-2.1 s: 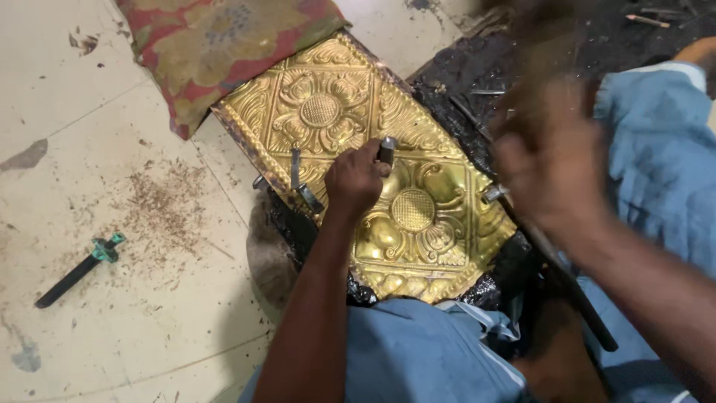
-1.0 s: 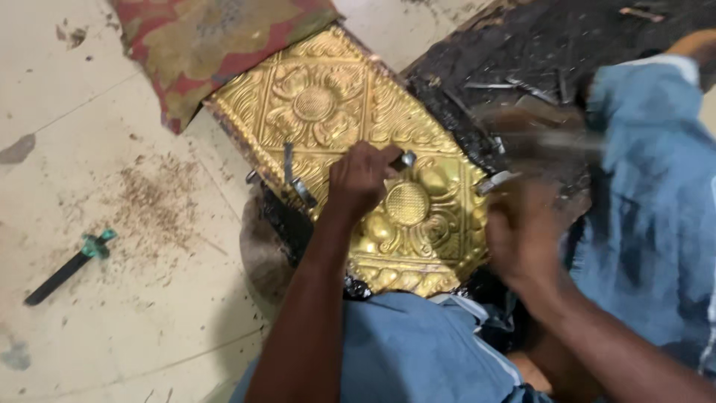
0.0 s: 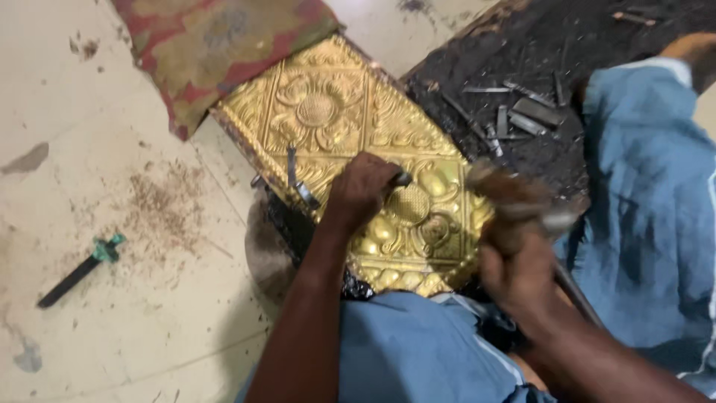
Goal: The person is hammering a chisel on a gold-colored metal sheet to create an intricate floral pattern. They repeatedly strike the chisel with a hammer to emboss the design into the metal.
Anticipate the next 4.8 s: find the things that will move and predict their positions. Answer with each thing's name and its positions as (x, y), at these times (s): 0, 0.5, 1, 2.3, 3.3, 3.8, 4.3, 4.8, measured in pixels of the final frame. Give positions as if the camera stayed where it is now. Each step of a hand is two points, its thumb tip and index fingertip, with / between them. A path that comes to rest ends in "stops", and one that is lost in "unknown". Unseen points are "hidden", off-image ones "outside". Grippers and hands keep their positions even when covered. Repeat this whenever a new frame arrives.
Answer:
ball-peen hammer with brown wooden handle: (512, 213) (488, 195) (577, 138) (587, 133) stops
wide flat steel chisel: (398, 179) (406, 182) (335, 146) (349, 161) stops
left hand: (390, 178)/(393, 171) (385, 175)/(404, 173) (326, 152)/(328, 136) (234, 369)/(219, 356) outside/(151, 368) (256, 333)/(203, 280) (356, 154)/(357, 138) (398, 180)/(393, 132)
right hand: (481, 225)/(484, 207) (476, 244)/(486, 226) (566, 177)/(592, 158) (507, 262)/(525, 202) (530, 268)/(545, 215) (539, 240)/(551, 208) (492, 152)/(501, 133) (459, 169)/(465, 150)

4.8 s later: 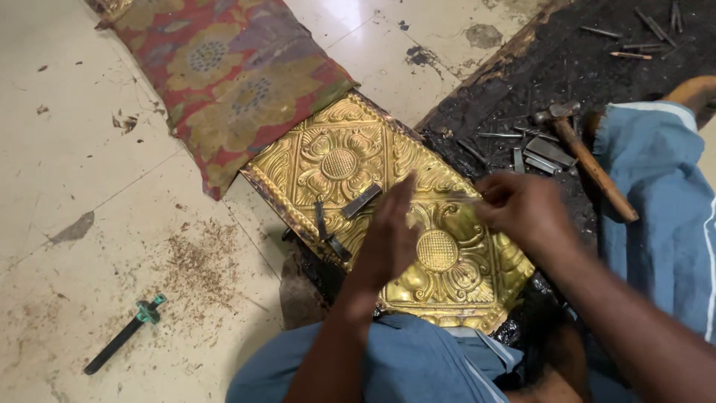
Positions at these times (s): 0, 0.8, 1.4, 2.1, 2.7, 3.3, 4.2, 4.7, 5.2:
cross-peen hammer with long dark handle: hidden (555, 264) (531, 231) (475, 220) (510, 190) (480, 243) (547, 183) (599, 137) (507, 173)
thin steel punch: (461, 199) (388, 194) (412, 198) (408, 205) (406, 202) (404, 216) (405, 208) (410, 204) (408, 202)
left hand: (419, 224)/(412, 180) (395, 200)/(390, 188) (411, 209)/(411, 180) (412, 214)/(404, 180) stops
right hand: (479, 210)/(483, 190) (579, 303)/(590, 284) (559, 305)/(562, 274) (524, 275)/(521, 229) (565, 269)/(567, 228) (532, 282)/(527, 245) (546, 267)/(550, 232) (565, 260)/(569, 225) (563, 250)/(571, 224)

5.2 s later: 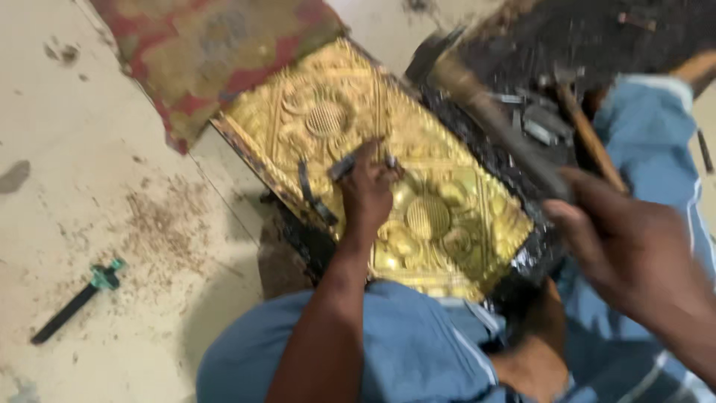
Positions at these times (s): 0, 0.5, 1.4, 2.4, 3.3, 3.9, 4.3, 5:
cross-peen hammer with long dark handle: (503, 129) (496, 135) (519, 255) (528, 258) (516, 260) (514, 252) (519, 246) (490, 168)
wide flat steel chisel: (345, 167) (345, 167) (345, 167) (345, 167) (514, 123) (522, 115) stops
narrow dark steel chisel: (304, 180) (304, 180) (304, 180) hidden hidden (449, 153) (375, 171) (389, 151)
short flat steel chisel: (322, 212) (322, 212) (322, 212) (322, 212) (328, 197) (472, 144) stops
left hand: (390, 177)/(382, 140) (389, 174)/(379, 140) (417, 170)/(408, 163) (308, 173)/(303, 158) (325, 197)/(320, 190) (440, 148)/(441, 128) (369, 168)/(365, 155) (392, 162)/(396, 149)
right hand: (555, 212)/(563, 186) (542, 221)/(546, 191) (534, 309)/(525, 308) (528, 307)/(557, 272) (524, 141)/(533, 121) (514, 274)/(525, 247) (506, 279)/(512, 271) (531, 237)/(532, 195)

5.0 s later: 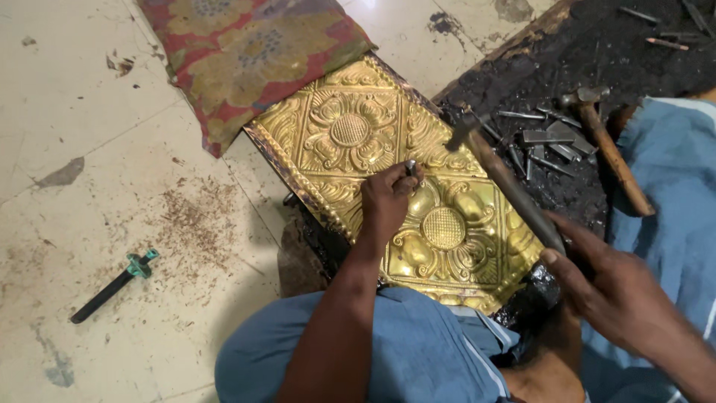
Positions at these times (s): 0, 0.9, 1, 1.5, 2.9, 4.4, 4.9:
cross-peen hammer with long dark handle: (512, 190) (491, 183) (487, 182) (514, 153) (556, 212) (502, 220) (519, 231)
narrow dark steel chisel: (409, 169) (413, 169) (412, 172) (415, 169) (426, 167) (441, 176) (439, 182)
left hand: (413, 179)/(418, 167) (414, 181)/(416, 168) (413, 180)/(420, 169) (415, 177)/(422, 168) (423, 176)/(425, 170) (435, 170)/(433, 174) (434, 173)/(431, 173)
right hand: (553, 264)/(556, 220) (536, 226)/(537, 193) (538, 232)/(538, 205) (571, 214)/(573, 194) (573, 288)/(579, 257) (538, 281)/(547, 253) (548, 298)/(556, 267)

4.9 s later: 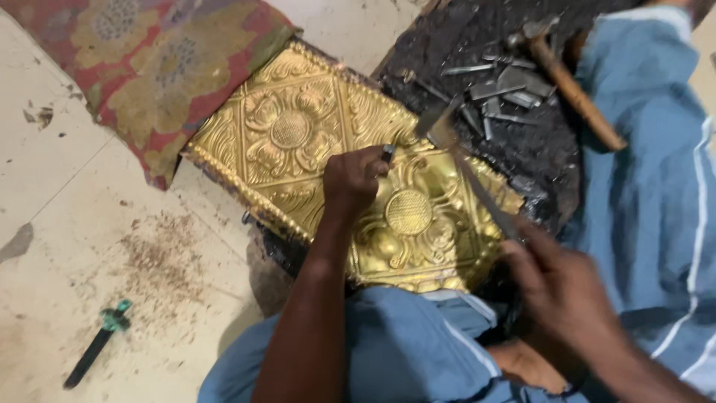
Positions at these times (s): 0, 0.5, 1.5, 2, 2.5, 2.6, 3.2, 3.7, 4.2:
cross-peen hammer with long dark handle: (479, 188) (516, 171) (466, 200) (511, 180) (646, 236) (529, 184) (499, 214) (558, 183) (616, 241)
narrow dark steel chisel: (386, 154) (356, 119) (403, 154) (406, 150) (412, 159) (413, 155) (413, 158) (420, 163) (420, 162)
left hand: (381, 145)/(380, 143) (369, 131)/(376, 122) (396, 150)/(404, 148) (402, 150)/(410, 146) (406, 159)/(413, 156) (406, 159)/(413, 155) (409, 160)/(415, 154) (404, 161)/(419, 158) (404, 165)/(422, 161)
right hand: (516, 255)/(523, 219) (526, 260)/(538, 226) (515, 261)/(528, 234) (511, 254)/(527, 217) (531, 262)/(504, 266) (512, 250)/(518, 239) (505, 278)/(502, 277) (507, 268)/(501, 258) (479, 279)/(474, 273)

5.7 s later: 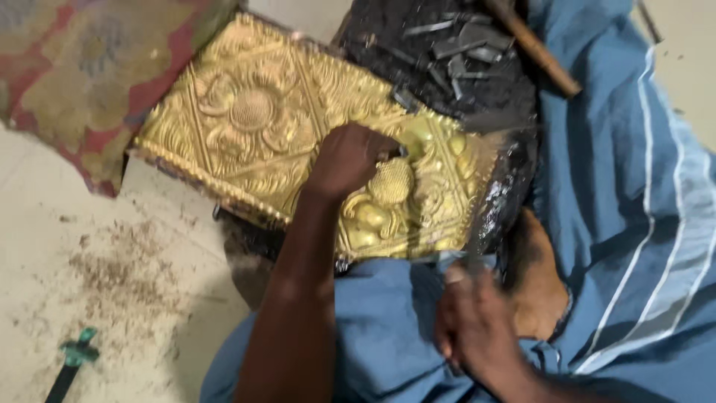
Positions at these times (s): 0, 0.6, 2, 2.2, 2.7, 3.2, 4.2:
cross-peen hammer with long dark handle: (481, 213) (616, 188) (592, 47) (404, 128) (389, 172) (404, 167) (462, 125)
narrow dark steel chisel: (397, 152) (253, 95) (319, 151) (323, 146) (321, 148) (321, 156) (316, 151)
left hand: (377, 143)/(395, 150) (263, 103)/(264, 93) (320, 161)/(330, 145) stops
right hand: (453, 278)/(451, 288) (548, 238)/(565, 215) (512, 217)/(511, 151) (456, 211)/(440, 176) (472, 217)/(452, 178) (489, 227)/(465, 190) (518, 217)/(523, 148)

